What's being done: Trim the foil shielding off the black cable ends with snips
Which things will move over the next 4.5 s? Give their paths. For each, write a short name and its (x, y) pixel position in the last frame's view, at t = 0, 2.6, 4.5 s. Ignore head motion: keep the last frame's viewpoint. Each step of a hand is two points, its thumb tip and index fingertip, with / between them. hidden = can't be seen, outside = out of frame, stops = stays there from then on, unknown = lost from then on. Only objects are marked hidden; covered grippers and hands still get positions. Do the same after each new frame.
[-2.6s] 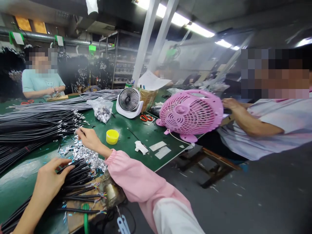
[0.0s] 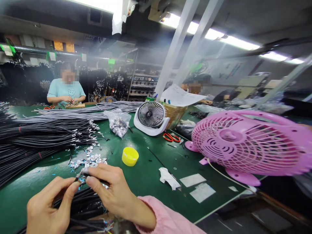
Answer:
small black snips: (100, 181) (97, 214) (101, 184)
black cable: (68, 186) (74, 191) (70, 191)
right hand: (86, 180)/(83, 185) (88, 196)/(88, 199) (77, 191)/(92, 196)

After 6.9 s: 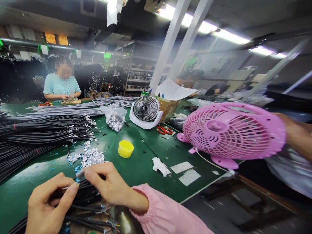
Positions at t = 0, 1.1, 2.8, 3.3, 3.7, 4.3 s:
small black snips: (101, 176) (99, 181) (99, 181) (88, 192) (100, 175) (102, 163)
black cable: (67, 189) (68, 186) (72, 184) (73, 182) (75, 183) (72, 182)
left hand: (79, 179)/(74, 194) (72, 182)/(74, 185) unknown
right hand: (84, 169)/(81, 184) (83, 180)/(78, 184) (86, 183)/(90, 187) (82, 176)/(91, 183) (88, 163)/(99, 173) (83, 167)/(92, 182)

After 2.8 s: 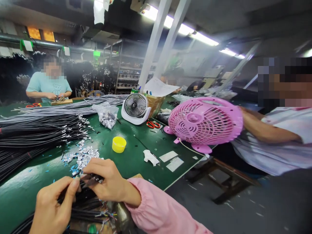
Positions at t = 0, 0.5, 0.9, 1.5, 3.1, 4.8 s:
small black snips: (97, 178) (86, 189) (97, 172) (98, 160) (95, 171) (96, 178)
black cable: (70, 184) (71, 182) (72, 182) (70, 181) (61, 182) (65, 186)
right hand: (84, 181)/(87, 184) (79, 175)/(89, 181) (84, 162)/(96, 170) (80, 166)/(90, 179) (82, 172)/(78, 163) (79, 178)/(79, 188)

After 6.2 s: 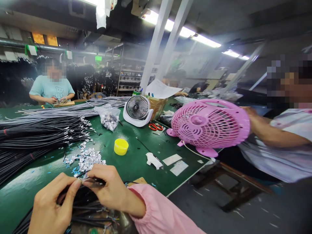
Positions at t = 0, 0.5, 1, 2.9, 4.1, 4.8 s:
small black snips: (97, 182) (97, 171) (100, 166) (103, 174) (103, 159) (103, 168)
left hand: (80, 182)/(83, 186) (84, 182)/(73, 204) (85, 183)/(76, 195) unknown
right hand: (82, 183)/(84, 186) (81, 178)/(86, 188) (80, 170)/(91, 178) (82, 177)/(81, 172) (92, 159)/(84, 157) (88, 172)/(82, 167)

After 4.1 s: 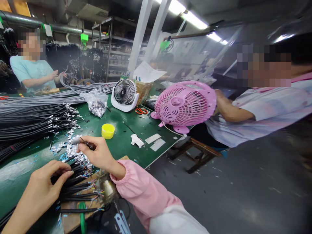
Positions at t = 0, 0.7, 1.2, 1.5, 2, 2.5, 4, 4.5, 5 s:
small black snips: (89, 144) (89, 152) (86, 167) (84, 176) (86, 166) (85, 160) (86, 163) (88, 162) (87, 167)
black cable: (63, 171) (64, 166) (44, 165) (51, 168) (61, 171) (57, 168) (57, 169) (62, 171) (62, 172)
left hand: (74, 170)/(72, 173) (74, 164)/(73, 166) (55, 158)/(55, 162) (66, 166)/(63, 165) (72, 167)/(71, 169) (68, 165)/(65, 170) (62, 163)/(64, 181) (72, 166)/(70, 174) (72, 171)/(69, 189)
right hand: (77, 145)/(69, 144) (73, 158)/(67, 154) (65, 192)/(68, 195) (68, 177)/(73, 179) (74, 168)/(74, 166) (68, 165)/(65, 155) (67, 164)/(67, 168) (71, 166)/(73, 168) (72, 166)/(71, 169)

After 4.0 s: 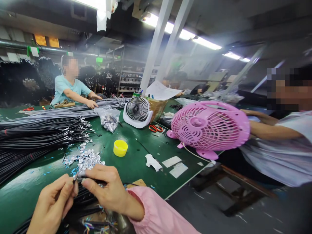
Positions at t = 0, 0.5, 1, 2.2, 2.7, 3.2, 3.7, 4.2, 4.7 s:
small black snips: (99, 181) (101, 180) (99, 185) (102, 170) (99, 181) (96, 172) (96, 171) (98, 172) (98, 179)
black cable: (71, 183) (75, 186) (75, 187) (75, 189) (76, 184) (76, 191) (78, 190) (77, 191) (76, 188)
left hand: (78, 178)/(77, 198) (86, 182)/(83, 191) (86, 188)/(80, 208) (77, 181)/(66, 205) (85, 182)/(83, 185) (87, 187)/(78, 202) (87, 190)/(80, 204) (88, 190)/(85, 203) (85, 189)/(78, 207)
right hand: (81, 179)/(80, 184) (83, 182)/(85, 184) (85, 182)/(83, 185) (86, 167)/(90, 171) (84, 181)/(86, 181) (81, 181)/(89, 185) (78, 179)/(93, 185) (82, 176)/(97, 184) (82, 186)/(94, 188)

